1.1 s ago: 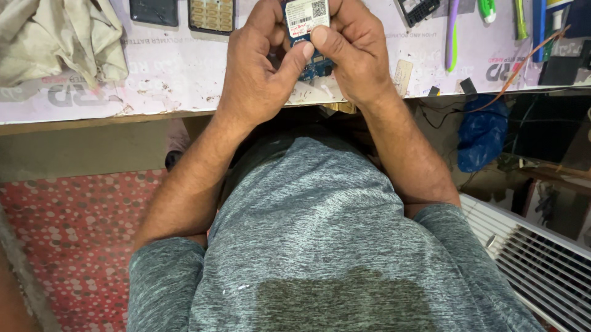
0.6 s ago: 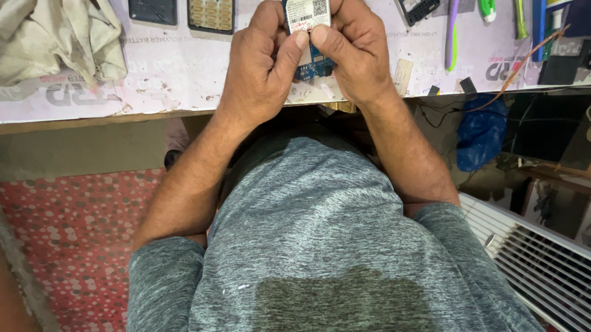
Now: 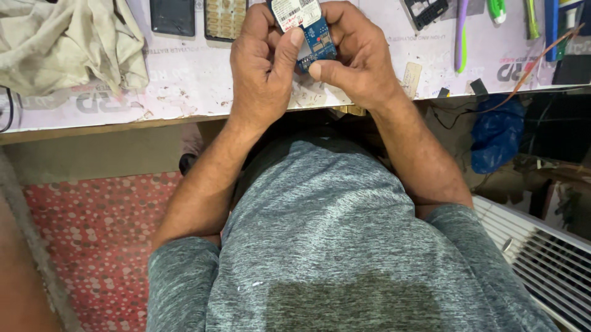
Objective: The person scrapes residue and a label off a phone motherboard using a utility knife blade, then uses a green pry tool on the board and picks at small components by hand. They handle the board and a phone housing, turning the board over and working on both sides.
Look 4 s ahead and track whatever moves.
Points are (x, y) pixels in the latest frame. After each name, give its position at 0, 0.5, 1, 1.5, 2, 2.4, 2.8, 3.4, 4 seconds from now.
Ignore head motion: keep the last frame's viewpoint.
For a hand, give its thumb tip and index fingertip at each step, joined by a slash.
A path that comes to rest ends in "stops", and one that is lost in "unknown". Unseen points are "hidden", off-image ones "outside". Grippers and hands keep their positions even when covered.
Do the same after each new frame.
blue phone motherboard with white label: (298, 16) (303, 18) (323, 24) (323, 44) (319, 26) (333, 20) (329, 27) (363, 10) (367, 7)
left hand: (298, 30)/(290, 31) (301, 33)/(298, 26) (323, 58)/(315, 29) (317, 45)/(316, 34) (314, 31)/(295, 18) (342, 33)/(320, 24) (333, 39)/(321, 27) (318, 47)/(304, 68) (316, 48)/(304, 70)
right hand: (311, 68)/(309, 19) (316, 52)/(312, 25) (334, 53)/(329, 22) (335, 34)/(336, 50) (323, 36)/(323, 25) (344, 59)/(341, 18) (339, 54)/(335, 10) (405, 10)/outside outside/(369, 5)

